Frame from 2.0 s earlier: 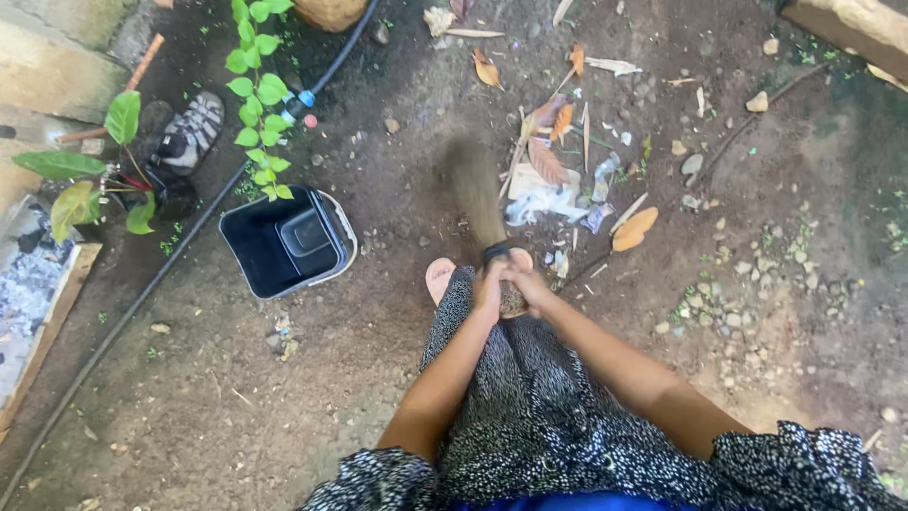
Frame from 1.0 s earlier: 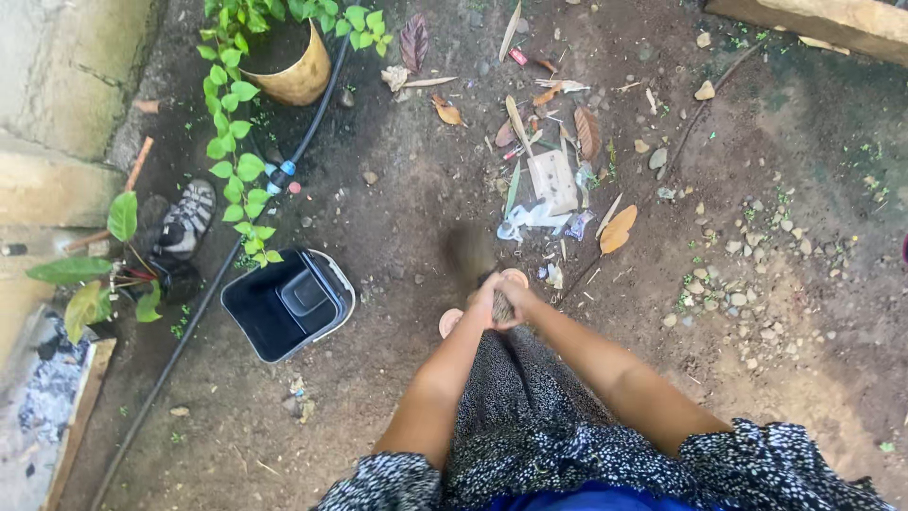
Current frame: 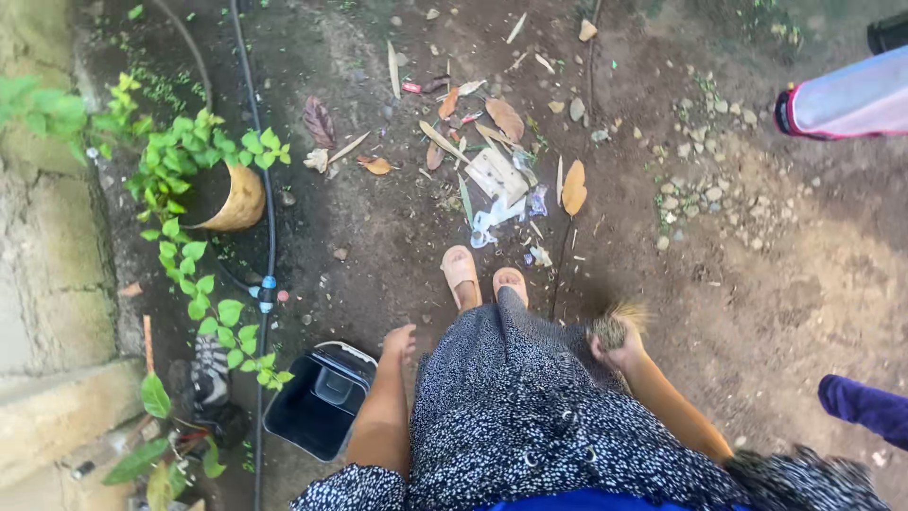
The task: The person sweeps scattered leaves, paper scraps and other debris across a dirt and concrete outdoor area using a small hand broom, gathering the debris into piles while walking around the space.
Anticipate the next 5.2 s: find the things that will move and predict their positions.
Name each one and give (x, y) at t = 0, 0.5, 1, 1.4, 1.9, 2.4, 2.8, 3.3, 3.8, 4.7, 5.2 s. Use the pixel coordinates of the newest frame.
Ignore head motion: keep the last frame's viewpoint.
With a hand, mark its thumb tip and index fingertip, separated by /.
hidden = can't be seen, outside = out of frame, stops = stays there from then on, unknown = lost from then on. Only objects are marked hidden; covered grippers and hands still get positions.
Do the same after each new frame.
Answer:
small stick hand broom: (617, 326) (516, 189) (524, 297) (505, 227) (478, 211) (580, 250) (549, 171) (583, 198) (491, 106) (500, 106) (496, 159)
beige cardboard scrap: (495, 175) (495, 175) (495, 175) (453, 145) (461, 143) stops
crumpled white plastic: (495, 219) (495, 219) (495, 219) (466, 198) (455, 183) (438, 109) stops
yellow-orange leaf: (573, 187) (573, 187) (573, 187) (573, 187) (573, 187) (573, 187) (565, 145) (503, 41) (503, 41) outside outside
left hand: (423, 315)/(420, 319) (437, 269)/(428, 263) (418, 250)/(413, 246) (424, 251)/(417, 245) (411, 257)/(402, 253) (426, 247)/(419, 244) (447, 221)/(439, 221) (470, 200)/(461, 200) (440, 214)/(437, 220) (411, 194)/(403, 196) (415, 188)/(407, 191)
right hand: (608, 301)/(589, 308) (533, 223)/(513, 232) (534, 258)/(509, 265) (518, 260)/(499, 260) (493, 192)/(467, 196) (586, 277)/(573, 286) (546, 157)/(519, 167) (584, 194)/(559, 206) (527, 139)/(507, 152) (528, 137)/(504, 147) (508, 131)/(489, 136)

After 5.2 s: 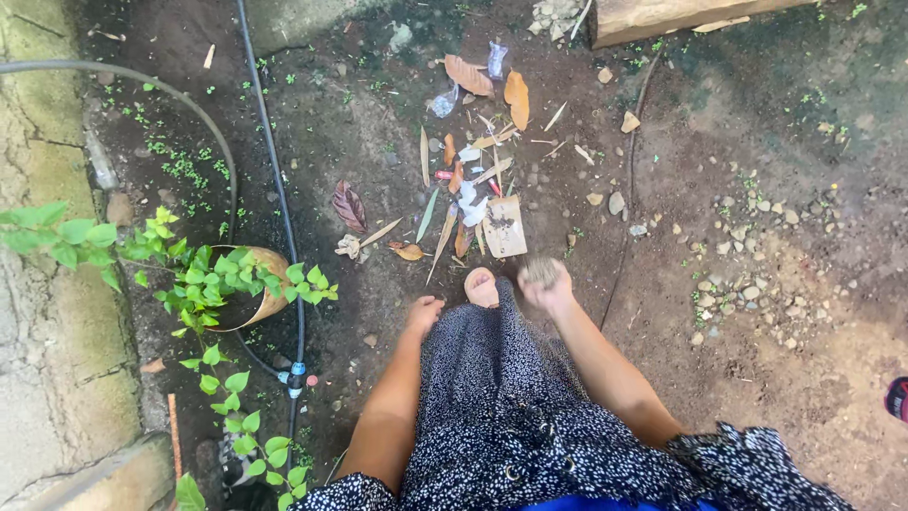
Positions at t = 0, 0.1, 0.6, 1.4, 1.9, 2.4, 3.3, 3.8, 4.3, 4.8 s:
small stick hand broom: (539, 273) (511, 227) (569, 232) (537, 106) (607, 167) (501, 83) (504, 298) (494, 252) (473, 278) (461, 250)
beige cardboard scrap: (504, 227) (500, 217) (441, 49) (436, 55) stops
crumpled white plastic: (471, 203) (471, 203) (447, 117) (447, 132) (447, 132) (447, 132) (447, 132) (451, 104) (452, 95) (452, 95)
left hand: (452, 291)/(441, 286) (446, 292)/(435, 286) (459, 273)/(455, 271) (491, 217)/(488, 219) (485, 232)/(483, 233) (509, 158)/(525, 176) (484, 264)/(504, 255) (528, 288)/(536, 283) (475, 238)/(489, 234) (503, 285)/(505, 281)
right hand: (552, 245)/(532, 249) (543, 216)/(518, 219) (597, 269)/(578, 273) (580, 138)/(556, 147) (602, 136)/(581, 151) (534, 141)/(536, 117) (575, 170)/(558, 159) (576, 171)/(561, 163) (605, 157)/(588, 151) (562, 145)/(549, 142)

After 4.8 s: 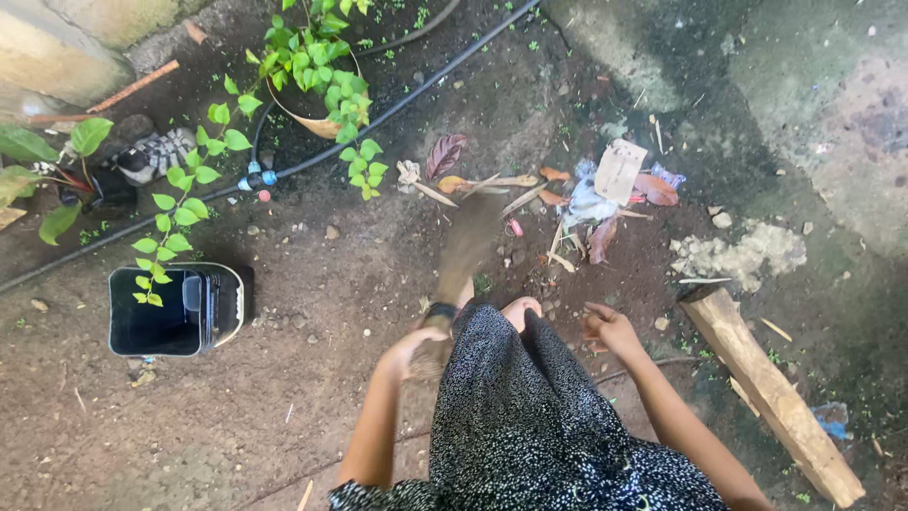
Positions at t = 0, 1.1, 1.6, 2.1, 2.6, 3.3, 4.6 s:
small stick hand broom: (457, 277) (345, 251) (532, 209) (375, 247) (524, 219) (485, 243) (560, 233)
veined reddish-brown leaf: (444, 155) (444, 155) (563, 85) (616, 66) stops
left hand: (444, 330)/(448, 328) (382, 267)/(388, 280) (501, 242)/(502, 251) (419, 244)/(413, 256) (510, 238)/(517, 252) (444, 256)/(433, 249) (434, 261)/(430, 261)
right hand: (587, 318)/(585, 304) (573, 305)/(573, 290) (577, 304)/(577, 290) (564, 302)/(566, 289) (514, 242)/(498, 259) (490, 248)/(476, 260) (541, 265)/(536, 270)

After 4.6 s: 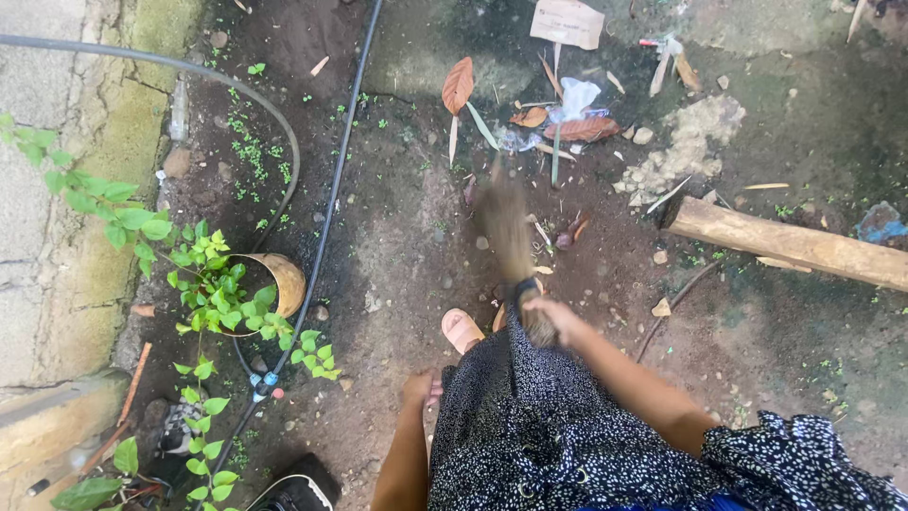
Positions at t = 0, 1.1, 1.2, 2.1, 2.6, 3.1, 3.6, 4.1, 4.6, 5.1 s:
small stick hand broom: (516, 263) (485, 231) (457, 258) (438, 247) (511, 123) (457, 176) (492, 79) (380, 175) (390, 122) (466, 55)
veined reddish-brown leaf: (457, 85) (457, 85) (457, 85) (457, 85) (457, 85) (457, 85) outside stops
left hand: (439, 358)/(438, 355) (412, 331)/(411, 331) (406, 309)/(403, 307) (398, 287)/(397, 287) (406, 279)/(405, 278) (412, 229)/(406, 227) (406, 277)/(404, 280) (365, 214)/(361, 211) (346, 222)/(344, 223) (333, 183)/(331, 183)
right hand: (520, 304)/(522, 303) (475, 273)/(477, 278) (455, 287)/(456, 298) (446, 256)/(446, 270) (496, 171)/(499, 180) (469, 163)/(463, 180) (468, 105)/(465, 125) (386, 171)/(392, 185) (392, 130)/(395, 149) (470, 54)/(461, 77)

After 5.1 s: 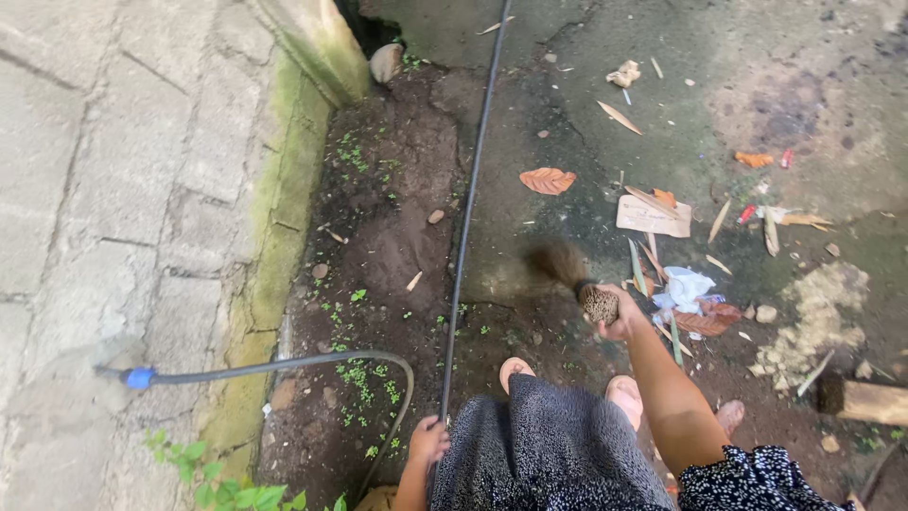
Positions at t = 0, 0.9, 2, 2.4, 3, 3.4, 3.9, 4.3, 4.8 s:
small stick hand broom: (575, 280) (645, 286) (654, 495) (697, 341) (717, 488) (740, 307) (649, 497) (702, 295) (636, 381)
crumpled white plastic: (684, 290) (684, 290) (684, 290) (672, 262) (696, 242) stops
left hand: (452, 415)/(443, 407) (477, 379)/(466, 367) (565, 297)/(560, 282) (589, 291)/(585, 276) (570, 283)/(567, 270) (562, 268)/(559, 255) (570, 266)/(568, 256) (633, 273)/(613, 281) (631, 418)/(600, 402)
right hand: (582, 282)/(570, 297) (638, 334)/(652, 312) (678, 468)/(658, 451) (660, 384)/(670, 375) (731, 458)/(717, 456) (730, 361)/(708, 345) (669, 484)/(650, 465) (700, 305)/(669, 289) (613, 421)/(585, 402)

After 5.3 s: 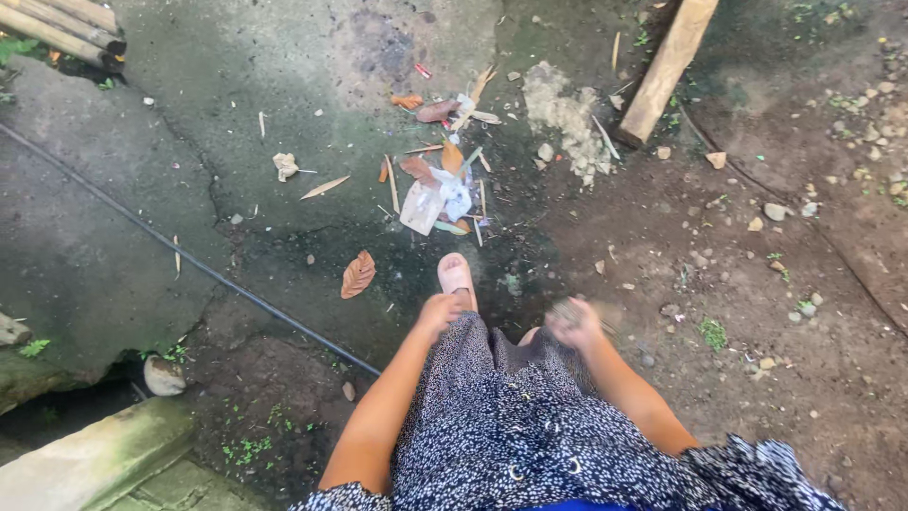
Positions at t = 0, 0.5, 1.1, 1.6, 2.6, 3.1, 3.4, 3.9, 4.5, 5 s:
small stick hand broom: (575, 315) (492, 244) (483, 219) (559, 255) (576, 229) (641, 178) (558, 111) (640, 172) (531, 130) (546, 113)
beige cardboard scrap: (421, 206) (370, 163) (356, 153) stops
crumpled white plastic: (451, 193) (430, 148) (405, 134) stops
left hand: (470, 288)/(470, 293) (415, 274)/(409, 272) (392, 287)/(387, 286) (396, 266)/(391, 266) (423, 222)/(415, 222) (461, 198)/(452, 198) (477, 188)/(465, 190) (440, 176)/(427, 181) (420, 139)/(410, 141) (398, 147)/(388, 153)
right hand: (565, 284)/(547, 294) (534, 288)/(517, 295) (476, 207)/(467, 218) (572, 282)/(555, 289) (596, 260)/(575, 268) (617, 164)/(608, 172) (565, 122)/(543, 137) (629, 159)/(611, 172) (569, 152)/(550, 168) (525, 99)/(519, 107)

